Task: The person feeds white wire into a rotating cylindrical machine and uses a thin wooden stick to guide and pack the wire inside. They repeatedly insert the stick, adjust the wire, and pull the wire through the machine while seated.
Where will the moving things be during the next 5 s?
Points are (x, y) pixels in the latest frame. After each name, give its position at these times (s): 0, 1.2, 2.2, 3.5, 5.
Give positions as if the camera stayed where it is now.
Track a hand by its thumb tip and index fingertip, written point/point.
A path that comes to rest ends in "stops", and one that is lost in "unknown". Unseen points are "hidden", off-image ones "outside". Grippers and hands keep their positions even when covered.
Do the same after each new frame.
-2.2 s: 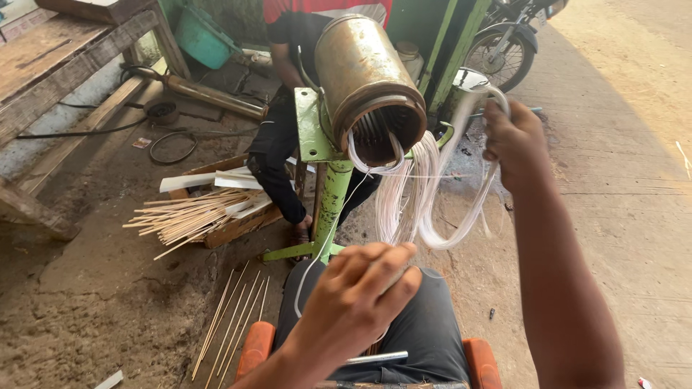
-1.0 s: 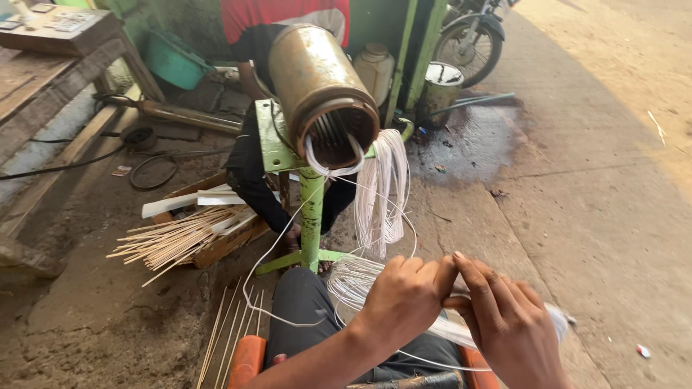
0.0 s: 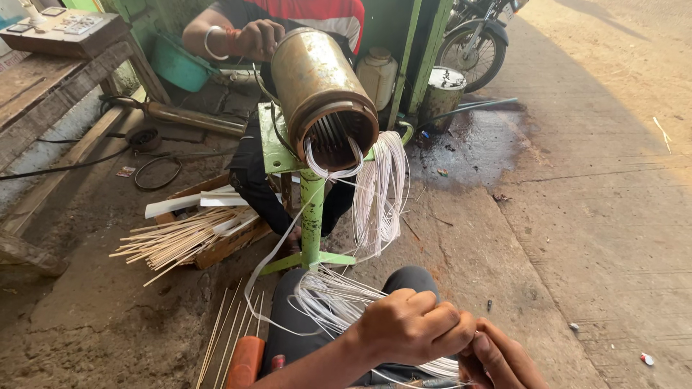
white wire coil: (362, 319) (433, 342) (381, 376) (350, 326) (365, 315)
left hand: (462, 321)/(459, 315) (348, 367)/(380, 363) outside (293, 337)/(324, 257) (306, 307)/(314, 223)
right hand: (485, 342)/(462, 334) (486, 327)/(476, 325) (430, 372)/(376, 334) (426, 289)/(410, 255) (434, 301)/(421, 279)

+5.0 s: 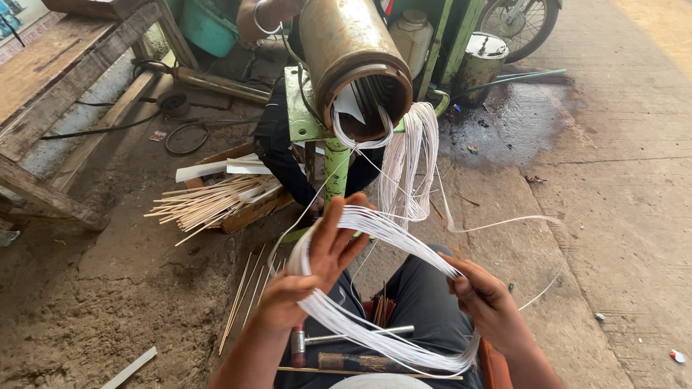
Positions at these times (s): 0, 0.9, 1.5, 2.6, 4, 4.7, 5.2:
white wire coil: (384, 292) (395, 294) (413, 305) (413, 282) (404, 257) (407, 249) (402, 249)
left hand: (324, 279)/(337, 195) (364, 296)/(396, 242) (363, 299)/(401, 236) (378, 272)/(405, 227) (374, 188)/(405, 155) (375, 188)/(397, 165) (367, 183)/(387, 190)
right hand: (456, 283)/(443, 260) (419, 356)/(441, 264) (426, 345)/(444, 293) (427, 352)/(418, 341) (424, 233)/(424, 204) (416, 215)/(413, 183) (428, 214)/(411, 176)

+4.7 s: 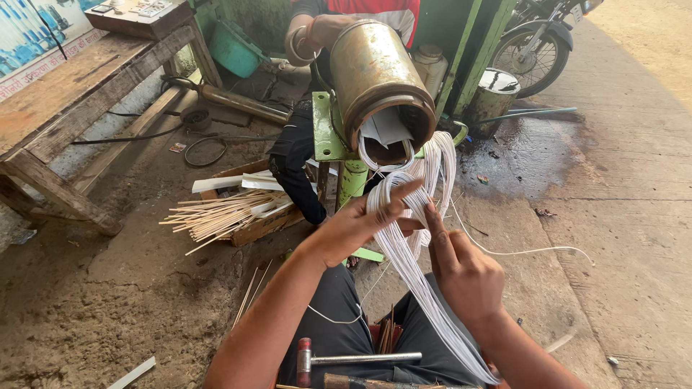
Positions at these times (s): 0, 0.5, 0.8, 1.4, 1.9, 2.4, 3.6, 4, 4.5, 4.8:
white wire coil: (422, 270) (418, 270) (416, 271) (415, 265) (418, 254) (414, 251) stops
left hand: (395, 209)/(416, 188) (387, 204)/(405, 211) (386, 196)/(407, 187) (380, 182)/(401, 184) (384, 237)/(409, 207) (394, 231)/(402, 202) (388, 217)/(399, 191) stops
right hand: (431, 237)/(430, 206) (443, 237)/(429, 199) (445, 233)/(427, 196) (443, 225)/(434, 179) (429, 209)/(430, 168) (422, 214)/(424, 162) (416, 195)/(421, 156) (416, 194)/(421, 155) (423, 194)/(423, 154) (426, 195)/(422, 153)

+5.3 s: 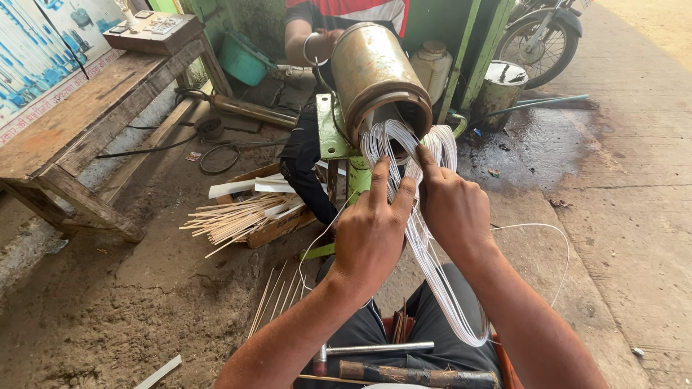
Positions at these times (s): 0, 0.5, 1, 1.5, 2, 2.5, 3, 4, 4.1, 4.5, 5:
white wire coil: (419, 232) (418, 232) (415, 222) (412, 218) (413, 218) (403, 211) (404, 207) (411, 195) (409, 188) (406, 182) (399, 188)
left hand: (395, 202)/(403, 175) (395, 202)/(401, 176) (387, 181)/(388, 157) (372, 170)/(372, 157) (381, 173)/(370, 161) (373, 196)/(372, 163) (369, 167)/(356, 168) (368, 169)/(358, 170) (366, 161)/(355, 160) (357, 157)/(354, 152) (366, 171)/(361, 169)
right hand: (429, 181)/(425, 142) (429, 181)/(425, 144) (425, 167)/(418, 130) (423, 155)/(420, 130) (430, 168)/(415, 134) (429, 159)/(412, 123) (426, 164)/(418, 134) (422, 174)/(414, 156) (423, 164)/(411, 146) (417, 164)/(403, 138) (416, 182)/(412, 160)

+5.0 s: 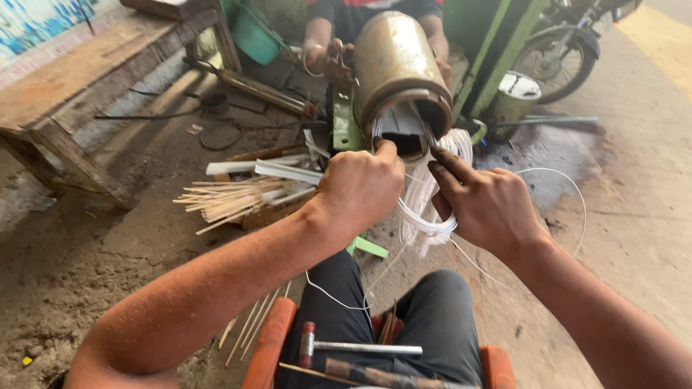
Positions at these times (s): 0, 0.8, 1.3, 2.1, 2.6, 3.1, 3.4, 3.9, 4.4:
white wire coil: (416, 189) (413, 181) (405, 155) (404, 171) (408, 161) (400, 153) (401, 150) (393, 156) (292, 98)
cylindrical metal motor stator: (401, 82) (401, 82) (401, 82) (401, 82) (401, 82) (401, 82) (401, 82) (406, 90) (384, 86)
left hand: (384, 169)/(379, 166) (375, 173)/(383, 156) (365, 142)/(374, 135) (367, 164)/(374, 152) (374, 155)/(380, 146) (400, 199)/(401, 177) (397, 184)/(401, 168) (434, 181)/(423, 160) (278, 118)/(287, 100)
right hand: (435, 185)/(433, 162) (445, 195)/(442, 174) (438, 169)/(432, 144) (437, 183)/(434, 160) (443, 170)/(430, 141) (402, 199)/(417, 171) (412, 189)/(429, 178) (480, 228)/(499, 197) (520, 200)/(529, 184)

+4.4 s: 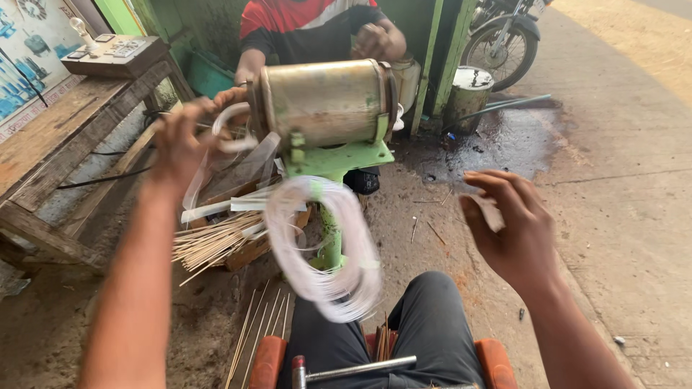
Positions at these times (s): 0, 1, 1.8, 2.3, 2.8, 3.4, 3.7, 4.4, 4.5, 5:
white wire coil: (232, 130) (329, 160) (345, 163) (345, 169) (349, 176) (336, 175) (335, 177) (330, 157) stops
cylindrical metal motor stator: (322, 104) (323, 86) (331, 88) (330, 94) stops
left hand: (222, 151)/(227, 132) (382, 82)/(373, 105) (389, 93)/(371, 103) (370, 184)/(343, 170) (359, 198)/(350, 181) (314, 144)/(289, 108) (315, 146)/(290, 119) (327, 192)/(329, 166) (319, 188)/(325, 161) (331, 212)/(333, 170)
right hand: (460, 198)/(466, 181) (344, 171)/(334, 138) (343, 196)/(339, 180) (381, 165)/(360, 149) (376, 158)/(371, 154) (369, 159)/(359, 150) (354, 178)/(353, 151) (341, 186)/(349, 165) (344, 183)/(349, 163) (337, 196)/(343, 175)

